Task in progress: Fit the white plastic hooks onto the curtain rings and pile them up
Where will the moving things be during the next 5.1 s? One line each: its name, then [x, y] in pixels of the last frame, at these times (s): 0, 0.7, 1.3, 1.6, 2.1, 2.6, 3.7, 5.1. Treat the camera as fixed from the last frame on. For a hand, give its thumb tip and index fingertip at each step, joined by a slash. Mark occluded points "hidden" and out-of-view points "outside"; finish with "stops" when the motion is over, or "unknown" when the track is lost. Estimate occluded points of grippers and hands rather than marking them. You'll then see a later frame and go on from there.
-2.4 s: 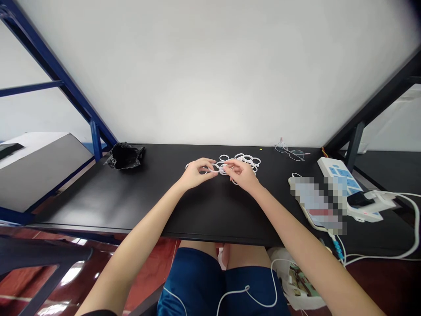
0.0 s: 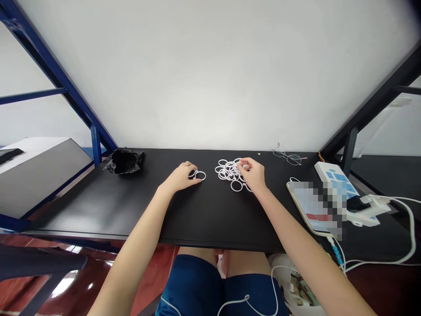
white curtain ring: [201, 176] [208, 171] [212, 184] [216, 183] [217, 178] [216, 179] [215, 180] [207, 176]
left hand: [201, 180]/[199, 172] [210, 175]/[208, 177] [218, 177]/[217, 181] [218, 174]/[221, 178] [221, 185]/[221, 175] [220, 184]/[220, 178] [221, 183]/[220, 179] [214, 182]/[211, 174]
right hand: [239, 165]/[239, 163] [238, 164]/[235, 165] [217, 181]/[214, 178] [220, 177]/[217, 178] [223, 178]/[215, 175] [219, 178]/[216, 179] [218, 179]/[217, 180] [215, 182]/[214, 178]

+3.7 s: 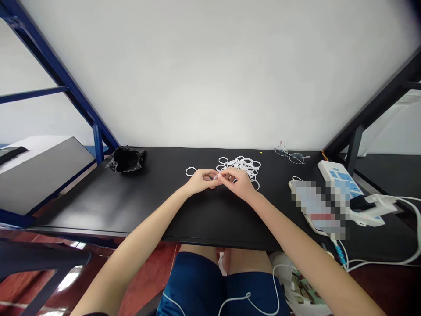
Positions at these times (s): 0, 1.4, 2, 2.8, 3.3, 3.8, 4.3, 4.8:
pile of white curtain rings: [241, 167] [241, 167] [241, 167] [241, 167] [230, 171] [223, 176] stops
left hand: [223, 182]/[222, 178] [215, 181]/[212, 172] [219, 183]/[219, 177] [217, 180]/[216, 172] [214, 173]/[215, 166] [209, 173]/[212, 168] [208, 173]/[205, 176] [211, 169]/[212, 170]
right hand: [220, 177]/[218, 179] [217, 180]/[215, 177] [218, 179]/[217, 180] [231, 167]/[229, 164] [235, 166]/[236, 163] [228, 169]/[228, 170] [235, 164]/[236, 166] [234, 163]/[235, 167]

